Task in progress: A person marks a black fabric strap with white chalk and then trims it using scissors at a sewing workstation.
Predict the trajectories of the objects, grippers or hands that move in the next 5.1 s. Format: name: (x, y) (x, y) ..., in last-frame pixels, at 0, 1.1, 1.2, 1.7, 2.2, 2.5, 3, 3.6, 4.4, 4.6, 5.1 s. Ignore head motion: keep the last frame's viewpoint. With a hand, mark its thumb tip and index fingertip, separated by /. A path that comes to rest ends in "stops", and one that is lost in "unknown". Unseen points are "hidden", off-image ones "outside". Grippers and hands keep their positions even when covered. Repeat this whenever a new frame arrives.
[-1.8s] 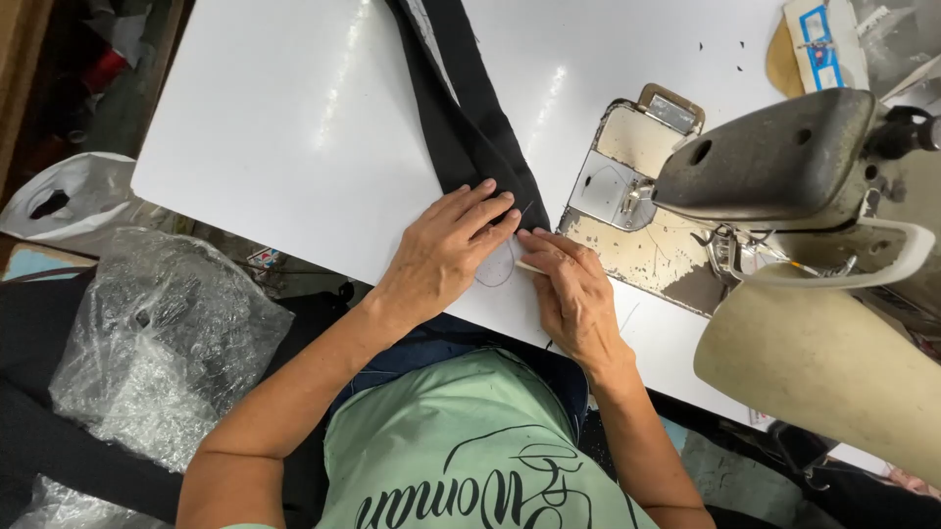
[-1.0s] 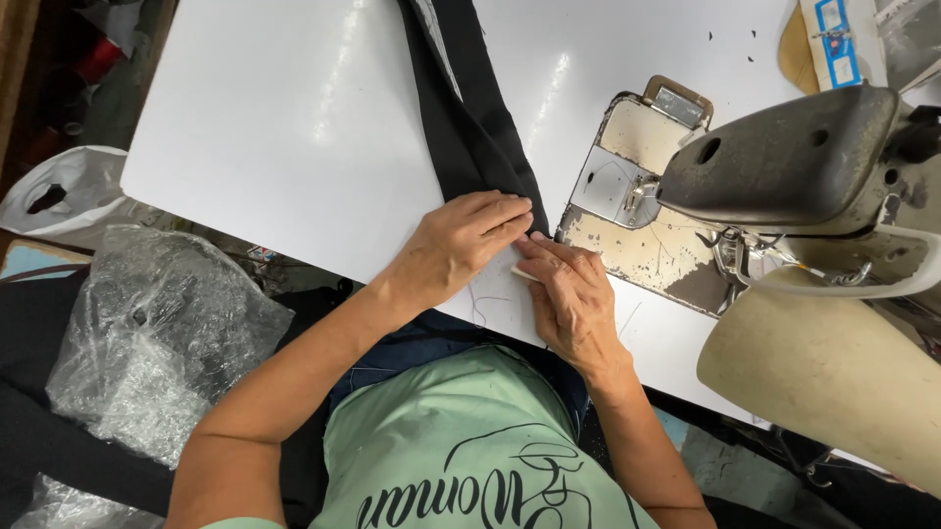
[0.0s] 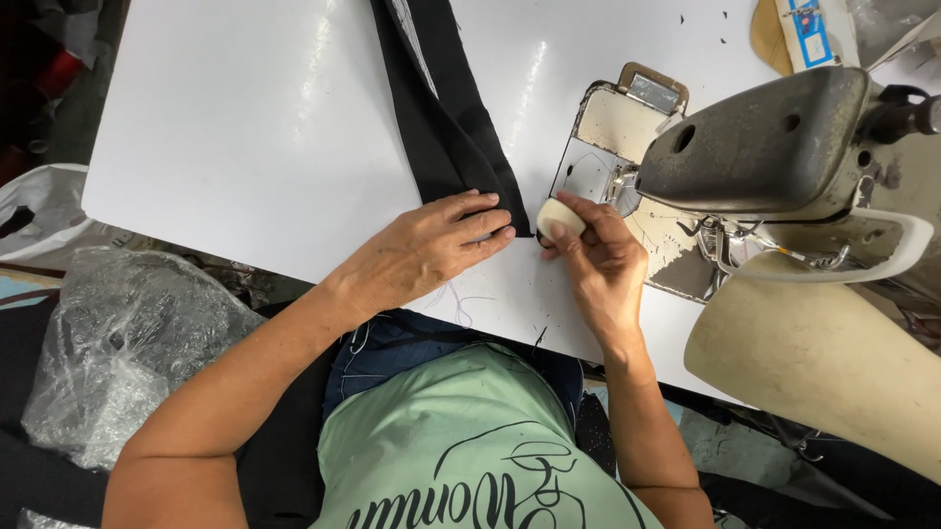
black fabric strap: (444, 110) (439, 104) (442, 102) (442, 115) (439, 113) (438, 111) (421, 52) (409, 38) (398, 51) (395, 56) (430, 113)
white tailor's chalk: (559, 220) (520, 212) (519, 203) (531, 262) (515, 268) (516, 267) (515, 270) (519, 276) (552, 242) (539, 240) (540, 235)
left hand: (471, 234)/(504, 230) (468, 210)/(499, 207) (470, 211)/(499, 208) (480, 242)/(504, 239) (458, 221)/(469, 191) (463, 211)/(472, 187) (492, 200)/(487, 200) (472, 212)/(503, 211) (481, 273)/(502, 232) stops
right hand: (554, 226)/(557, 203) (524, 216)/(519, 196) (520, 206)/(517, 187) (528, 263)/(531, 259) (514, 271)/(516, 269) (515, 271)/(517, 267) (523, 269)/(519, 264) (533, 280)/(522, 260) (527, 243)/(534, 229) (512, 238)/(520, 234) (525, 241)/(540, 206)

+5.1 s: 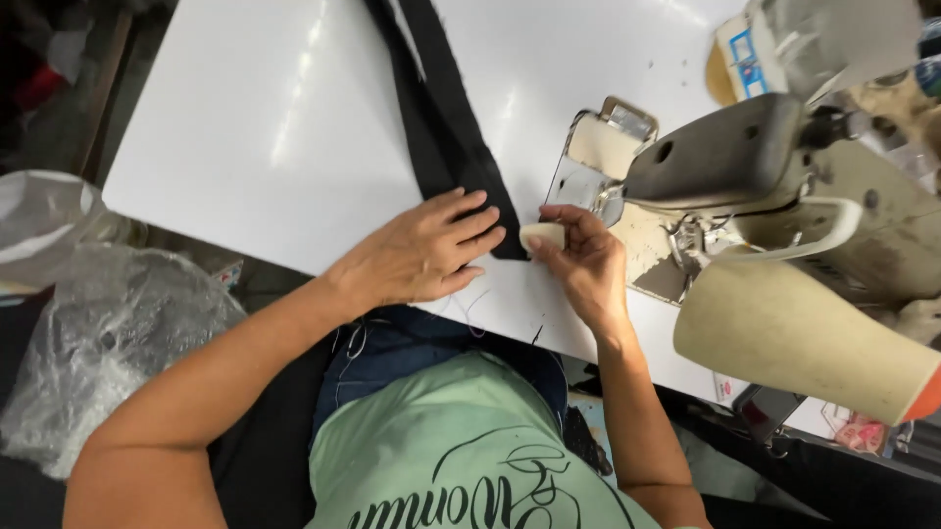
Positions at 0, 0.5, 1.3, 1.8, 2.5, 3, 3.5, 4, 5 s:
black fabric strap: (447, 125) (454, 135) (452, 130) (452, 134) (459, 149) (458, 153) (444, 155) (440, 163) (437, 165)
white tailor's chalk: (541, 237) (537, 228) (525, 221) (545, 252) hidden hidden hidden hidden (531, 232)
left hand: (485, 271)/(503, 233) (490, 274)/(508, 238) (495, 268)/(503, 239) (494, 269)/(505, 238) (483, 259)/(489, 258) (470, 250)/(472, 222) (470, 251)/(468, 231) (483, 266)/(488, 228) (491, 291)/(493, 244)
right hand: (529, 242)/(541, 211) (536, 229)/(541, 209) (524, 222)/(522, 204) (543, 255)/(542, 236) (537, 269)/(511, 247) (535, 269)/(511, 247) (533, 270)/(508, 246) (533, 270)/(509, 247) (536, 243)/(543, 202)

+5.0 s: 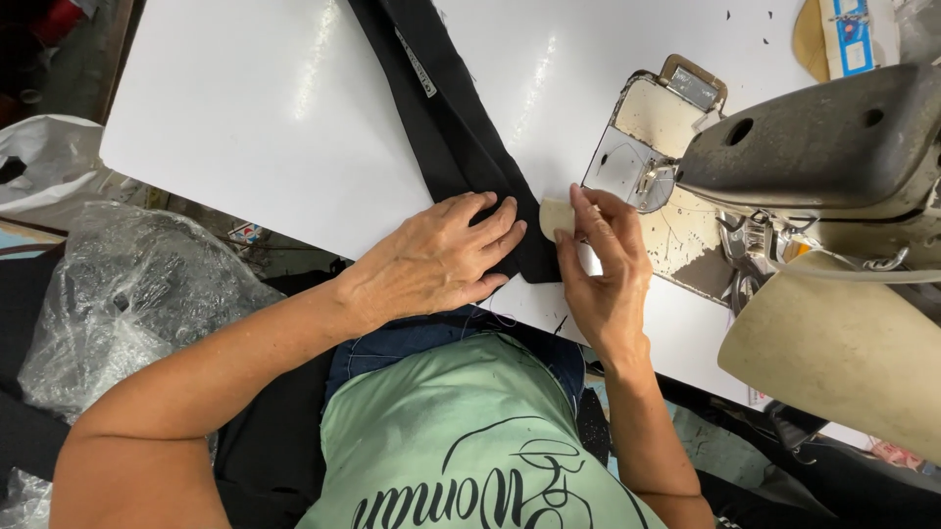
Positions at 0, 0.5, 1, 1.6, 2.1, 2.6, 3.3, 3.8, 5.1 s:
white tailor's chalk: (557, 219) (554, 217) (552, 226) (568, 230) (535, 262) (545, 258) (544, 259) (518, 267) (509, 288)
left hand: (508, 281)/(514, 229) (510, 280)/(514, 230) (512, 277)/(512, 230) (513, 272)/(510, 233) (473, 234)/(485, 219) (370, 307)/(363, 312) (475, 212)/(477, 203) (470, 192)/(488, 190) (493, 220)/(480, 187)
right hand: (562, 230)/(574, 186) (553, 227)/(567, 195) (550, 235)/(560, 205) (566, 241)/(577, 210) (539, 264)/(536, 259) (550, 259)/(547, 252) (545, 260)/(544, 253) (516, 267)/(514, 261) (505, 287)/(503, 280)

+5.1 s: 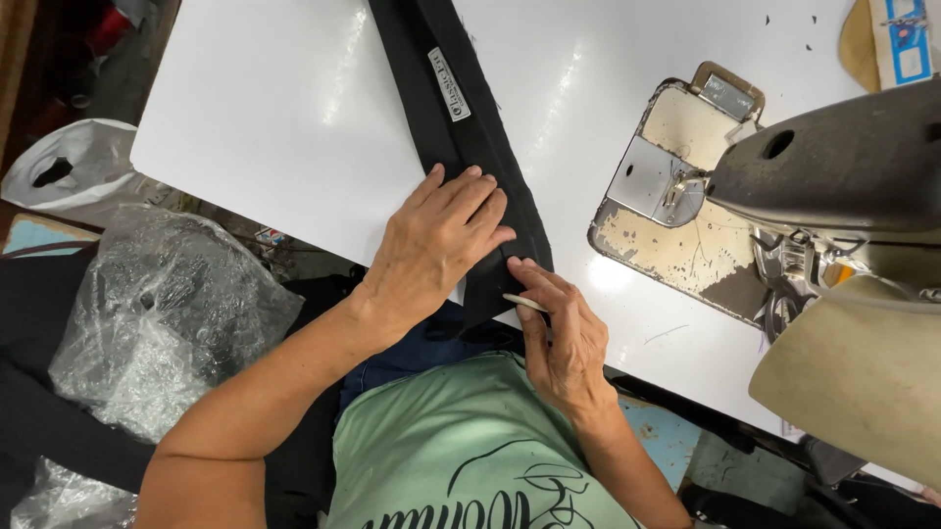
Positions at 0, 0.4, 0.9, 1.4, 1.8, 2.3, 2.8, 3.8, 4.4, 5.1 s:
black fabric strap: (470, 147) (467, 148) (465, 150) (463, 147) (461, 144) (463, 152) (461, 151) (464, 165) (465, 155) (466, 151)
white tailor's chalk: (525, 303) (535, 299) (548, 229) (535, 220) (530, 209) (570, 232) (533, 211) (539, 265) (530, 274) (532, 282)
left hand: (511, 231)/(498, 197) (521, 251)/(502, 196) (513, 253)/(494, 208) (485, 250)/(483, 212) (479, 244)/(483, 211) (514, 265)/(492, 218) (520, 269)/(498, 209) (519, 258)/(515, 227) (480, 227)/(475, 199) (509, 217)/(493, 191)
right hand: (521, 301)/(519, 294) (533, 303)/(532, 297) (547, 228)/(560, 223) (533, 225)/(536, 213) (529, 211)/(529, 199) (570, 238)/(577, 225) (527, 218)/(539, 197) (536, 265)/(542, 267) (524, 276)/(530, 276) (524, 284)/(531, 282)

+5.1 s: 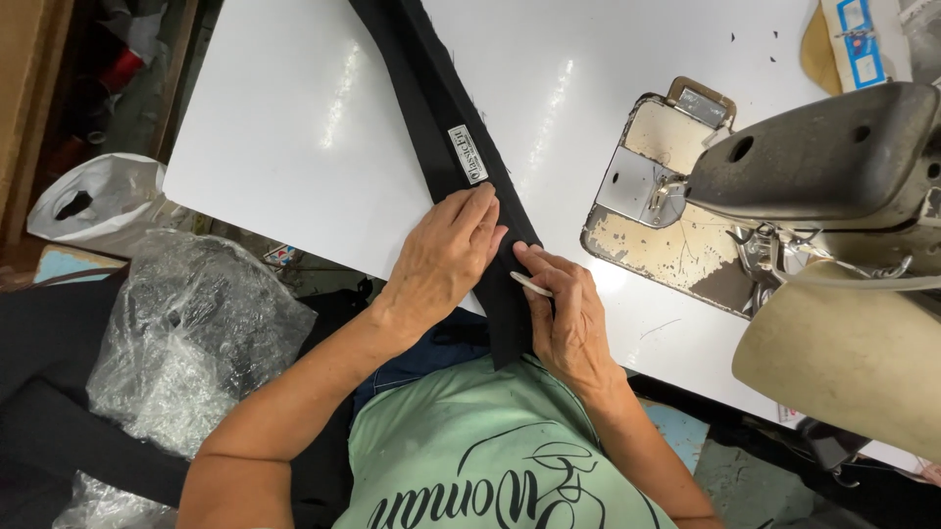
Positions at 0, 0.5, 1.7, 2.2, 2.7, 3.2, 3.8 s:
black fabric strap: (465, 168) (459, 131) (494, 115) (494, 166) (493, 167) (491, 163) (490, 177)
white tailor's chalk: (531, 284) (535, 283) (587, 299) (587, 244) (555, 230) (541, 208) (584, 255)
left hand: (506, 226)/(491, 202) (517, 232)/(515, 223) (539, 235)/(531, 226) (531, 244)/(522, 224) (528, 249)/(522, 221) (524, 242)/(526, 225) (527, 261)/(525, 238)
right hand: (524, 286)/(530, 283) (527, 283)/(534, 278) (573, 303)/(577, 289) (586, 248)/(599, 233) (551, 235)/(568, 213) (542, 215)/(547, 191) (583, 259)/(602, 232)

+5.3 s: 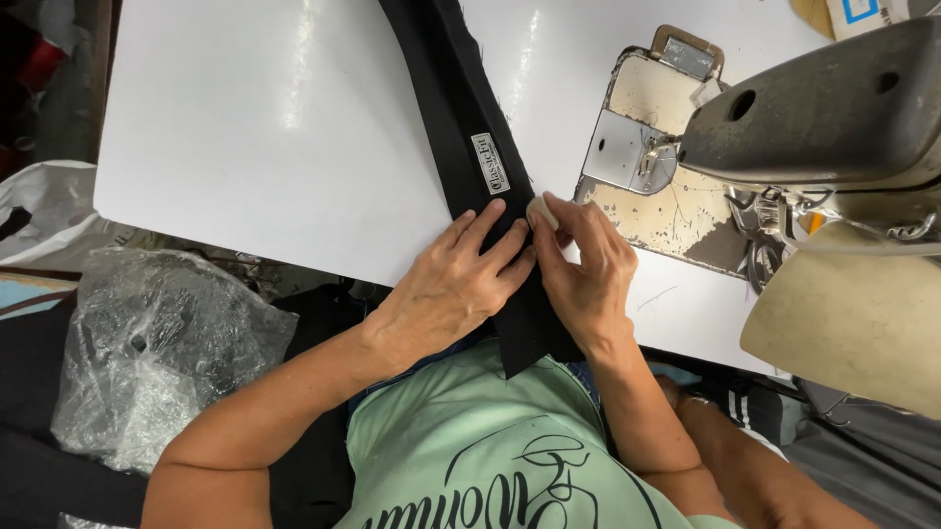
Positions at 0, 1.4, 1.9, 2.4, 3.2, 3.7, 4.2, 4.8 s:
white tailor's chalk: (541, 213) (545, 289) (546, 291) (575, 239) (548, 226) (558, 247) (546, 274) (540, 274)
left hand: (497, 256)/(524, 249) (503, 215)/(505, 198) (514, 209)/(515, 207) (519, 273)/(523, 237) (517, 271)/(527, 236) (516, 274)/(527, 240) (497, 234)/(520, 225) (500, 229)/(515, 194)
right hand: (538, 214)/(545, 196) (536, 290)/(548, 291) (539, 291)/(548, 292) (570, 236)/(588, 225) (547, 230)/(560, 214) (556, 251)/(567, 233) (545, 277)/(554, 280) (534, 276)/(544, 277)

